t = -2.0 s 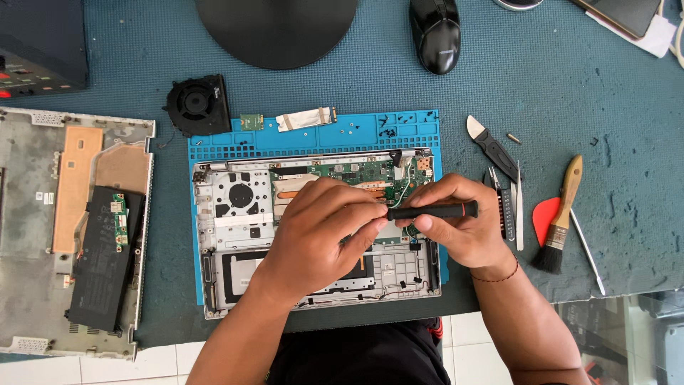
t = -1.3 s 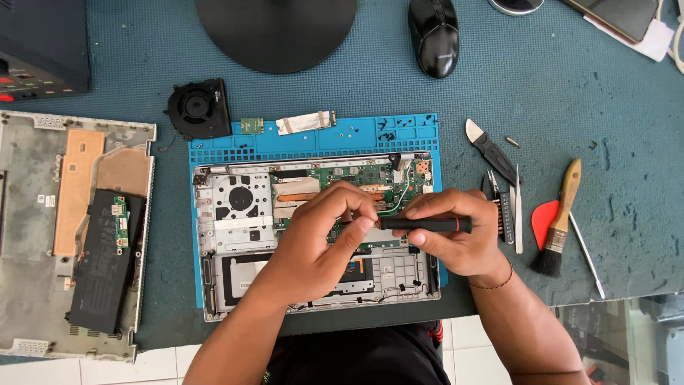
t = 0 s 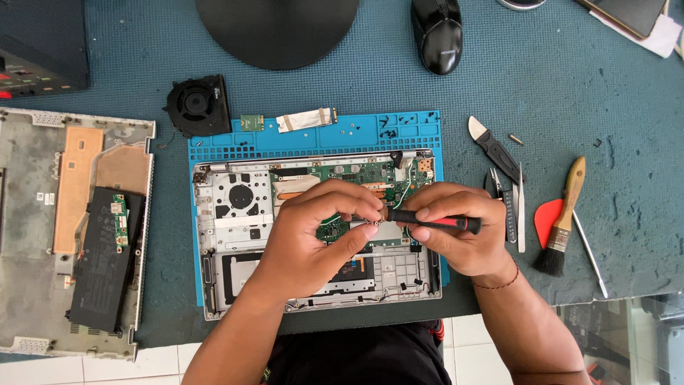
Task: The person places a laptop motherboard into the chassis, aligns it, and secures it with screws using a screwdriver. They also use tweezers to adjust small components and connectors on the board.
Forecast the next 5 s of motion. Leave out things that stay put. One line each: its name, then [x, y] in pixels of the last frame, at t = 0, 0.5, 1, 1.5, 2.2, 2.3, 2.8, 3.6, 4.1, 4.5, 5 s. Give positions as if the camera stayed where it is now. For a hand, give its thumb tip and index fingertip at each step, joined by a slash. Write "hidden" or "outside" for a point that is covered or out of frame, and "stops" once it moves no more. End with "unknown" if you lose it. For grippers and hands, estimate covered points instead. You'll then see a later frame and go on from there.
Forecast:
black and red screwdriver: [419, 218] [415, 215] [412, 217] [411, 218] [409, 216] [408, 217] [411, 210] [405, 219] [398, 224] stops
left hand: [376, 226]/[379, 217] [375, 224]/[377, 215] [378, 224]/[378, 203] [380, 229]/[378, 201] [376, 227]/[376, 202] [377, 227]/[375, 202] [368, 206]/[369, 208] [357, 211]/[357, 219] [350, 209]/[348, 216] [341, 208]/[342, 217] [349, 207]/[348, 212]
right hand: [413, 231]/[420, 217] [411, 225]/[421, 216] [424, 225]/[418, 212] [427, 223]/[417, 213] [419, 225]/[414, 211] [421, 225]/[415, 211] [410, 218]/[410, 204] [405, 230]/[404, 211] [393, 237]/[395, 216] [401, 227]/[395, 208] [399, 232]/[401, 212]

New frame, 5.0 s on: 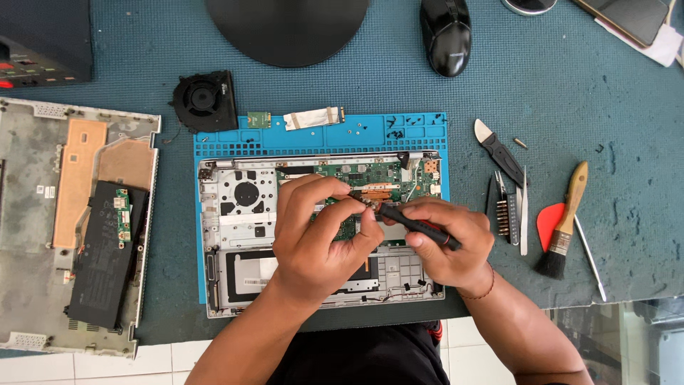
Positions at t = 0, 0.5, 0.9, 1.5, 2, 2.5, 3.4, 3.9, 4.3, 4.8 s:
black and red screwdriver: [407, 220] [409, 219] [417, 224] [410, 224] [417, 214] [405, 192] [328, 182] [321, 187] [319, 190] [300, 196]
left hand: [362, 206]/[360, 211] [337, 207]/[340, 214] [342, 210]/[338, 208] [342, 211]/[337, 205] [358, 221]/[353, 209] [291, 221]/[286, 195] [292, 228]/[298, 189] [297, 221]/[302, 194] [296, 219]/[304, 191] [292, 216]/[298, 200]
right hand: [408, 233]/[411, 213] [426, 232]/[410, 213] [446, 239]/[429, 221] [423, 241]/[418, 223] [456, 222]/[425, 210] [409, 206]/[433, 192] [326, 192]/[341, 158] [322, 197]/[334, 165] [319, 199]/[324, 166] [308, 202]/[289, 178]

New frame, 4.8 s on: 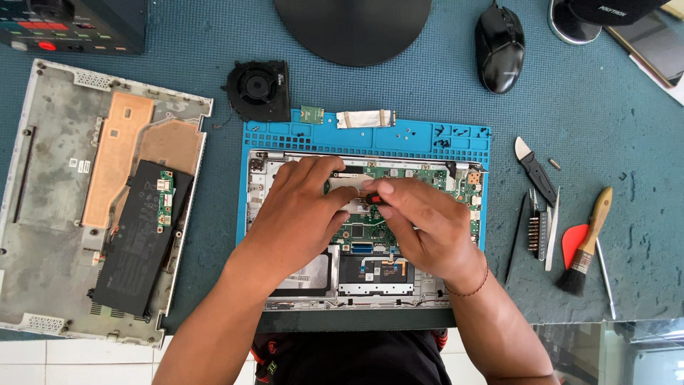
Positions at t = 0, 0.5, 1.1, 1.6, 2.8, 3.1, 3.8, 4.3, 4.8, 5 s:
right hand: [378, 204]/[372, 179] [380, 203]/[372, 182] [378, 206]/[368, 186] [384, 205]/[373, 185] [383, 213]/[375, 195] stops

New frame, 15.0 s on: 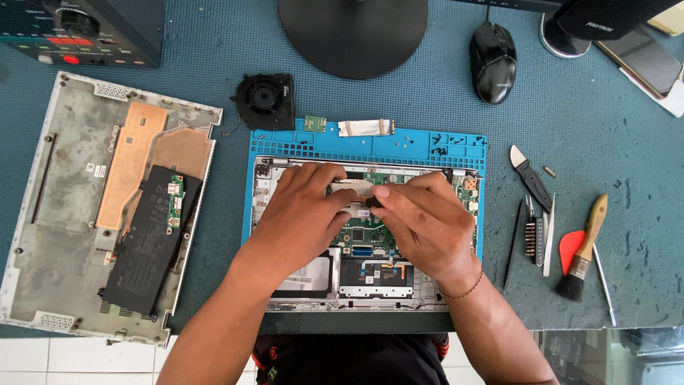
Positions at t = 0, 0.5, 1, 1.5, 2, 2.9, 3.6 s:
black and red screwdriver: [373, 202] [462, 192] [484, 196] [471, 205] [469, 209] [466, 211] [464, 216]
left hand: [346, 214]/[352, 200] [350, 217]/[354, 196] [456, 216]/[451, 187] [444, 209]/[447, 195] [448, 207]/[455, 192] [433, 204]/[444, 202] [434, 210]/[436, 211]
right hand: [379, 205]/[375, 189] [463, 198]/[518, 166] [510, 181]/[528, 179] [485, 199]/[491, 201] [474, 205]/[488, 204] [466, 207]/[484, 210] [465, 210]/[479, 215]

